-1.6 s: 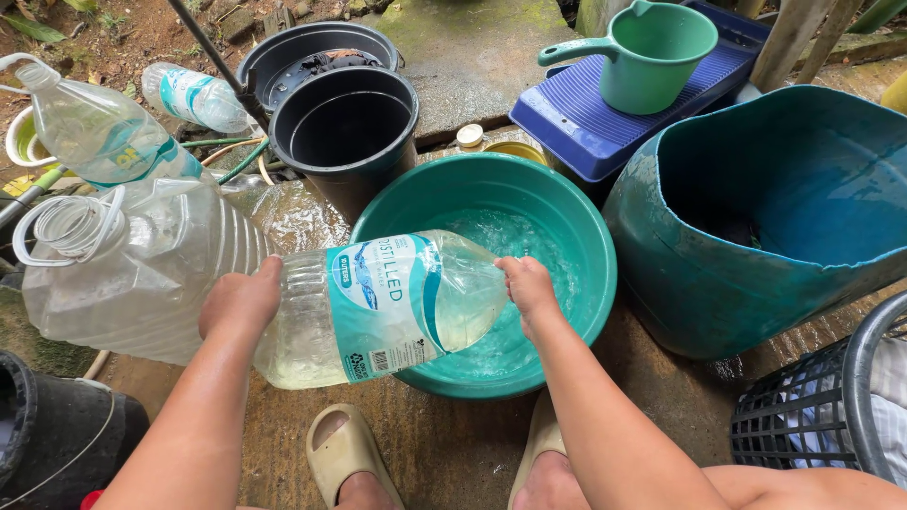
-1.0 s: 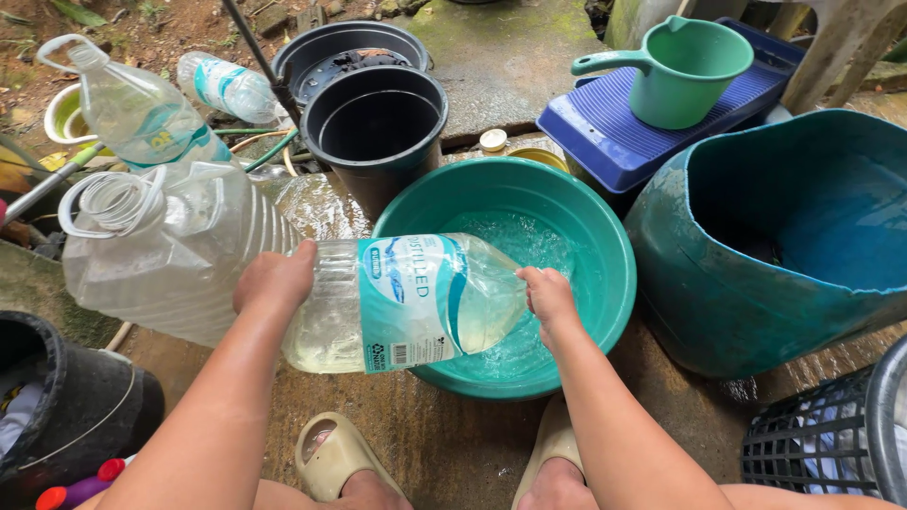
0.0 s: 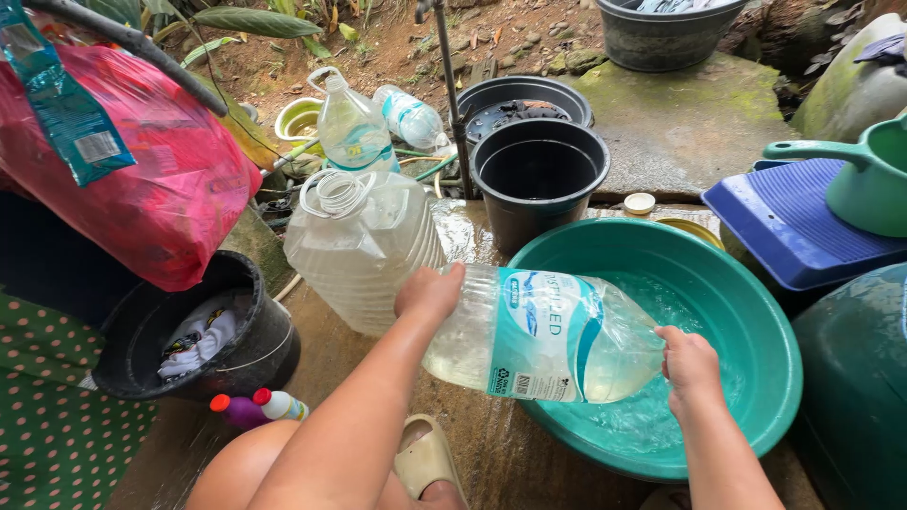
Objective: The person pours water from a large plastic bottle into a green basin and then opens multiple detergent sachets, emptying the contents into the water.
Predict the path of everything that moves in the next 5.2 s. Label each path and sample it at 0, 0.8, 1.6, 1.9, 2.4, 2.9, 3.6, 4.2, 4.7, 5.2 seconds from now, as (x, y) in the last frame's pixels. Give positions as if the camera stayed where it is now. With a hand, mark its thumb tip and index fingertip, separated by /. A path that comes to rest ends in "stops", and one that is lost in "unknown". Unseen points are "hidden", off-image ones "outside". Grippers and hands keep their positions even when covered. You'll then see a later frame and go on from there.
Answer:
large clear distilled water bottle: (539, 334) (451, 336) (340, 377) (323, 369) stops
strip of blue and pink Downy sachets: (59, 102) (59, 102) (59, 102) (29, 62) (384, 222) (471, 325) (479, 320) (476, 363) (424, 335) (467, 422)
left hand: (459, 266)/(441, 294) (367, 339)/(392, 347) (144, 178)/(115, 195) (81, 107)/(57, 89) (374, 238)/(372, 203) (451, 290)/(472, 300) (472, 314)/(468, 312) (468, 329)/(467, 328) (404, 285)/(408, 283) (470, 364)/(486, 353)
right hand: (661, 330)/(672, 345) (458, 287)/(485, 307) (246, 361)/(247, 331) (307, 320)/(315, 300) (503, 212)/(491, 208) (478, 327)/(472, 334) (504, 313)/(494, 317) (468, 329)/(468, 333) (457, 358)/(457, 351) (452, 398)/(454, 390)

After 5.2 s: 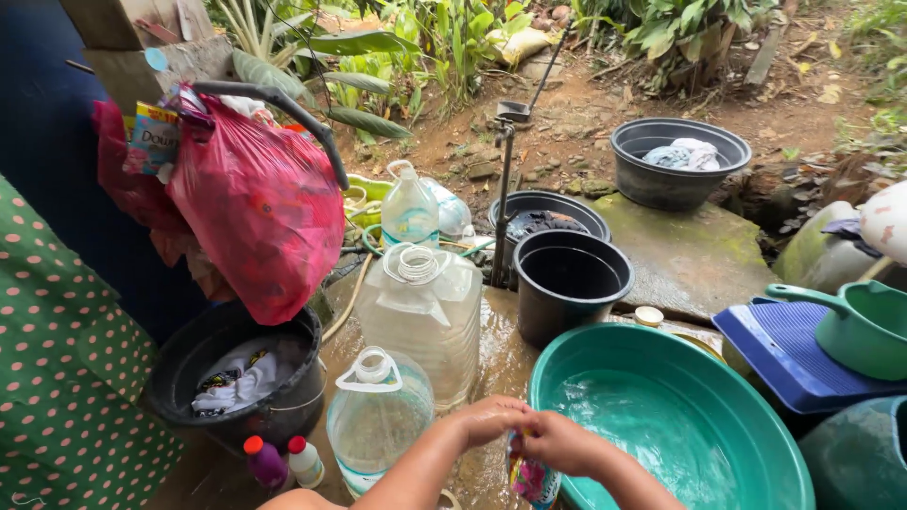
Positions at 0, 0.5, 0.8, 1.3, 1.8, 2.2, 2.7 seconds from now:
strip of blue and pink Downy sachets: (531, 470) (554, 472) (555, 476) (554, 455) (512, 440) outside outside
blue and pink Downy sachet: hidden hidden hidden hidden (633, 438) (623, 459) (648, 455)
left hand: (530, 420)/(539, 413) (560, 430)/(549, 443) (564, 439)/(558, 453) (562, 410)/(561, 416) (507, 389)/(507, 396) outside (608, 497)/(598, 496)
right hand: (515, 448)/(514, 442) (559, 454)/(560, 455) (561, 454)/(562, 459) (569, 441)/(568, 432) (620, 405)/(625, 412) (629, 438)/(623, 440) (664, 449)/(655, 449)

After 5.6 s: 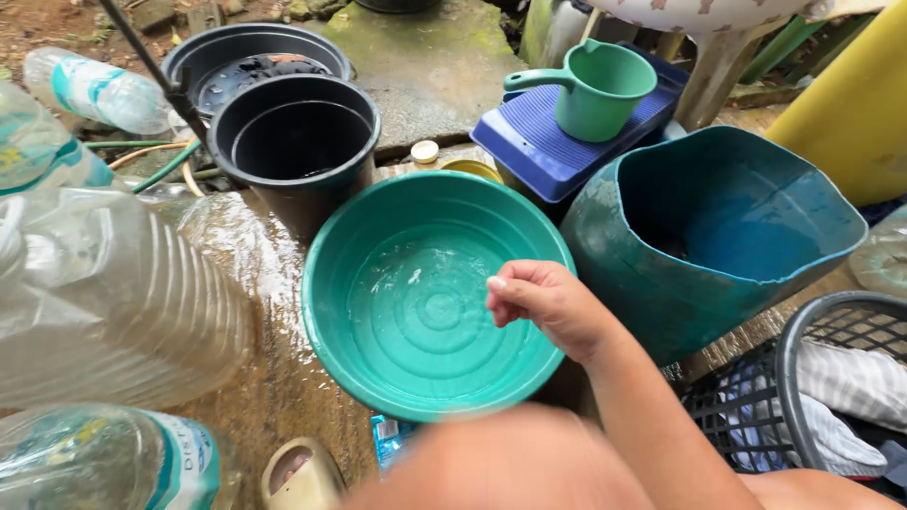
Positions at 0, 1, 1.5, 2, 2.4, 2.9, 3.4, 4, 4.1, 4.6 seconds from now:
blue and pink Downy sachet: hidden (455, 332) (452, 329) (466, 338) (458, 341) (416, 319) (424, 325) (463, 322) (470, 292) (494, 278)
left hand: (555, 499)/(570, 489) (450, 323)/(447, 327) (449, 327)/(444, 328) (466, 343)/(460, 346) (451, 343)/(449, 340) (408, 318)/(409, 312) (414, 319)/(416, 313) (437, 316)/(437, 289) (412, 301)/(408, 268) (401, 299)/(396, 274)
right hand: (498, 285)/(494, 299) (452, 296)/(455, 307) (453, 296)/(456, 306) (485, 295)/(490, 309) (542, 275)/(541, 289) (458, 458)/(455, 460) (462, 429)/(462, 419) (481, 317)/(469, 316) (494, 299)/(491, 291) (509, 283)/(506, 270)

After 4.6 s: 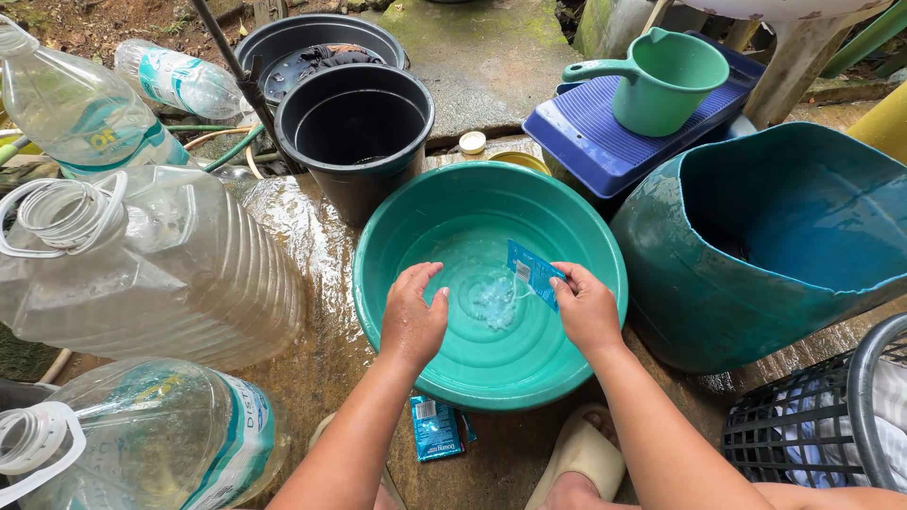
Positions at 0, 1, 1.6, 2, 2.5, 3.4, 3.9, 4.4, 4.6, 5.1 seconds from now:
blue and pink Downy sachet: (537, 275) (498, 258) (486, 247) (481, 271) (480, 273) (451, 292) (473, 290) (483, 298) (477, 303) (474, 311)
left hand: (444, 291)/(439, 266) (485, 260)/(481, 246) (484, 250)/(482, 259) (480, 264)/(474, 273) (469, 261)/(466, 272) (461, 310)/(461, 300) (474, 309)/(468, 308) (479, 289)/(476, 297) (467, 294)/(455, 292) (459, 298)/(464, 320)
right hand: (554, 281)/(551, 268) (512, 241)/(507, 249) (490, 246)/(489, 243) (478, 273)/(473, 267) (491, 261)/(495, 274) (476, 308)/(484, 303) (477, 301)/(481, 297) (469, 312)/(469, 313) (471, 304)/(470, 307) (473, 306)/(471, 303)

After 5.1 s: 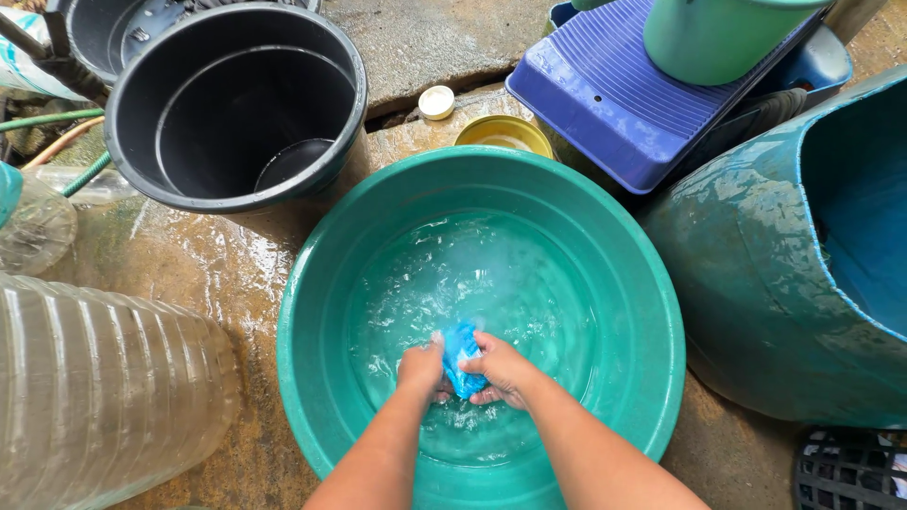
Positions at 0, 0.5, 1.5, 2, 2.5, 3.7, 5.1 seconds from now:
blue and pink Downy sachet: (462, 358) (462, 377) (478, 362) (494, 363) (536, 314) (446, 410) (477, 458)
left hand: (440, 338)/(450, 364) (448, 340)/(454, 359) (452, 336)/(448, 368) (474, 357)/(470, 362) (465, 350)/(467, 356) (433, 404)/(472, 407) (476, 497)/(468, 485)
right hand: (459, 361)/(457, 351) (451, 372)/(450, 369) (487, 357)/(489, 360) (501, 353)/(502, 341) (544, 302)/(549, 293) (450, 485)/(436, 437) (492, 507)/(482, 471)

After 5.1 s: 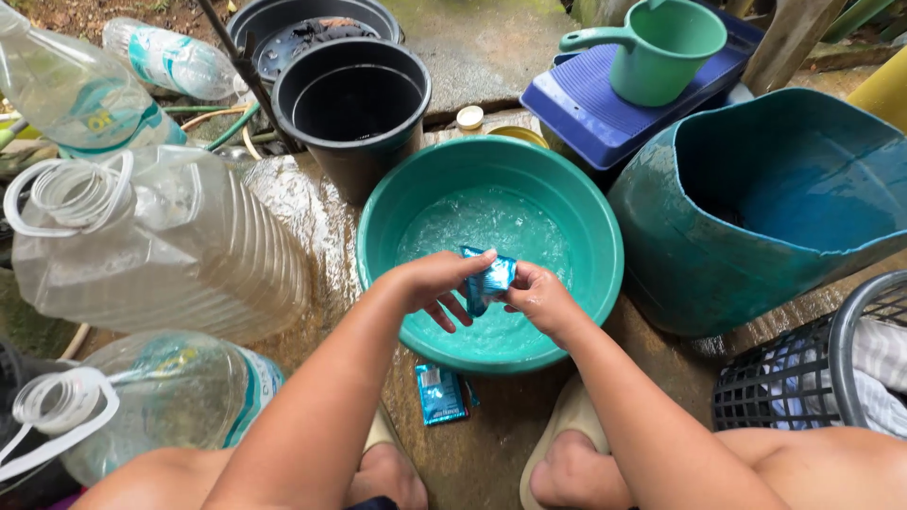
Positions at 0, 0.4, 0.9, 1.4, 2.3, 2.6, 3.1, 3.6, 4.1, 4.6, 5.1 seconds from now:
strip of blue and pink Downy sachets: (441, 394) (441, 394) (441, 394) (441, 394) (475, 462) (518, 473) (513, 437) (501, 403) (499, 332) (420, 305) (456, 422)
blue and pink Downy sachet: (488, 279) (471, 413) (488, 404) (486, 401) (489, 409) stops
Downy sachet with yellow bonus band: hidden hidden hidden hidden hidden hidden hidden hidden hidden (579, 281) (535, 319)
left hand: (490, 251)/(482, 285) (405, 399)/(396, 384) (432, 393)/(434, 368) (431, 406)/(434, 378) (457, 452)/(466, 437) (486, 435)/(495, 418) (485, 381)/(490, 367) (497, 341)/(498, 344) (505, 268)/(507, 282) (454, 258)/(449, 267) (487, 383)/(477, 357)
right hand: (495, 289)/(490, 279) (495, 403)/(483, 400) (519, 415)/(510, 379) (504, 418)/(501, 395) (519, 445)/(496, 412) (515, 418)/(505, 407) (511, 386)/(511, 378) (503, 343)/(508, 357) (518, 288)/(513, 295) (573, 255)/(564, 257) (534, 288)/(528, 294)

